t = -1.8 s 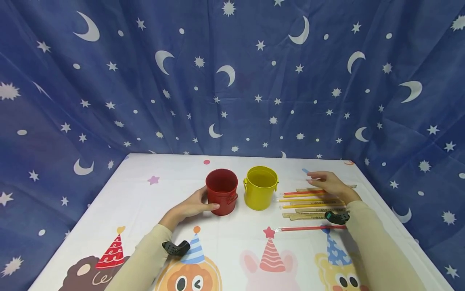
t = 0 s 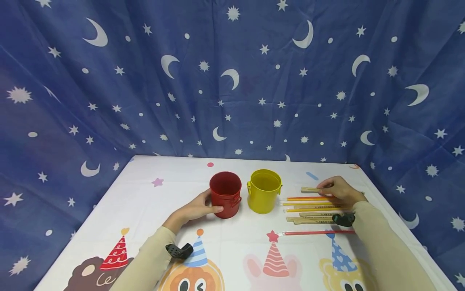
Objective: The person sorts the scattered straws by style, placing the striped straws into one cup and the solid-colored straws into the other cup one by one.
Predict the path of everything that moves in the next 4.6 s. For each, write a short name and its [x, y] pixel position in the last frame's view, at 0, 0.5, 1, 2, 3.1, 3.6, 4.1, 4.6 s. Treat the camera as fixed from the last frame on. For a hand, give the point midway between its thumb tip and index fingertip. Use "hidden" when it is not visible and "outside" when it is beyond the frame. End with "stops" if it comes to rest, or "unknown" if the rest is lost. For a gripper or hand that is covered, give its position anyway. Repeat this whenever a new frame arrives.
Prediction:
brown paper-wrapped straw: [332, 191] [326, 176] [323, 165] [313, 135] [266, 144] [249, 159] [241, 166] [238, 166]
right hand: [317, 190] [315, 173] [318, 158] [316, 129] [273, 134] [254, 149] [244, 157] [240, 157]

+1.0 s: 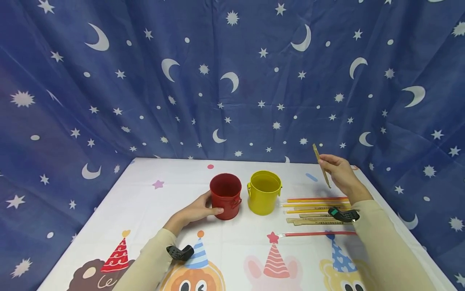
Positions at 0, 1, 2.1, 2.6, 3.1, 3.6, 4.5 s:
brown paper-wrapped straw: [322, 166] [312, 137] [265, 145] [248, 161] [241, 167] [238, 167] [227, 170]
right hand: [317, 159] [315, 131] [272, 136] [254, 150] [243, 158] [240, 158] [230, 161]

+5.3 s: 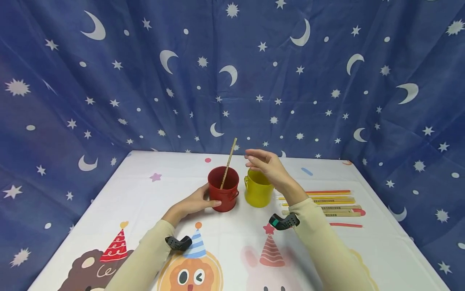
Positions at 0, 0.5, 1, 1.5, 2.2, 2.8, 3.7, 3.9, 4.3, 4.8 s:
brown paper-wrapped straw: [324, 200] [324, 200] [324, 200] [324, 200] [324, 200] [324, 200] [324, 201] [325, 200] [327, 195] [332, 190]
right hand: [246, 155] [265, 162] [279, 170] [296, 172] [307, 191] [312, 198] [311, 201] [311, 201] [314, 196] [318, 183]

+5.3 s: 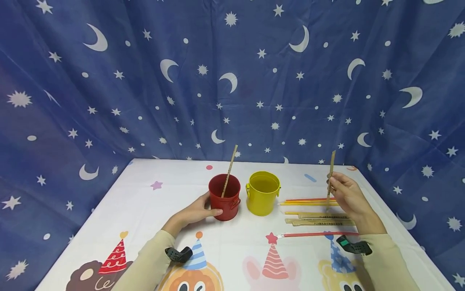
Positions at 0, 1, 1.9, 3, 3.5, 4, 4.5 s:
brown paper-wrapped straw: [330, 179] [315, 159] [276, 149] [241, 158] [235, 162] [231, 166] [230, 170]
right hand: [328, 178] [315, 156] [276, 145] [241, 152] [233, 159] [230, 163] [239, 160]

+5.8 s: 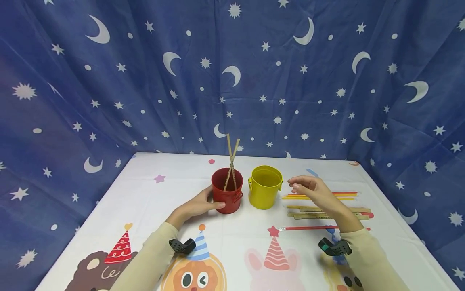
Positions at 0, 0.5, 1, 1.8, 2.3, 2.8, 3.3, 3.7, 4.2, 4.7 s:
brown paper-wrapped straw: [320, 209] [320, 209] [320, 209] [334, 210] [335, 210] [336, 208] [337, 198] [333, 189] [334, 178] [324, 170]
right hand: [289, 184] [303, 190] [312, 205] [317, 210] [316, 211] [316, 208] [319, 194] [321, 182] [329, 173] unknown

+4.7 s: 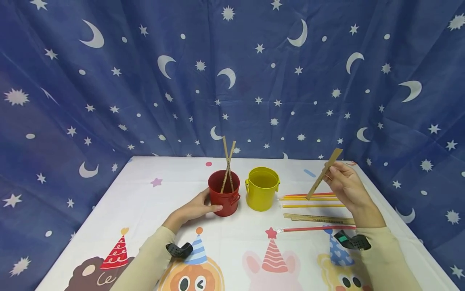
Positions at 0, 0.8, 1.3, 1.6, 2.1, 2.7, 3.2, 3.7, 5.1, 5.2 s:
brown paper-wrapped straw: [317, 173] [300, 160] [278, 152] [270, 148] [249, 156] [240, 166] [239, 167] [235, 171] stops

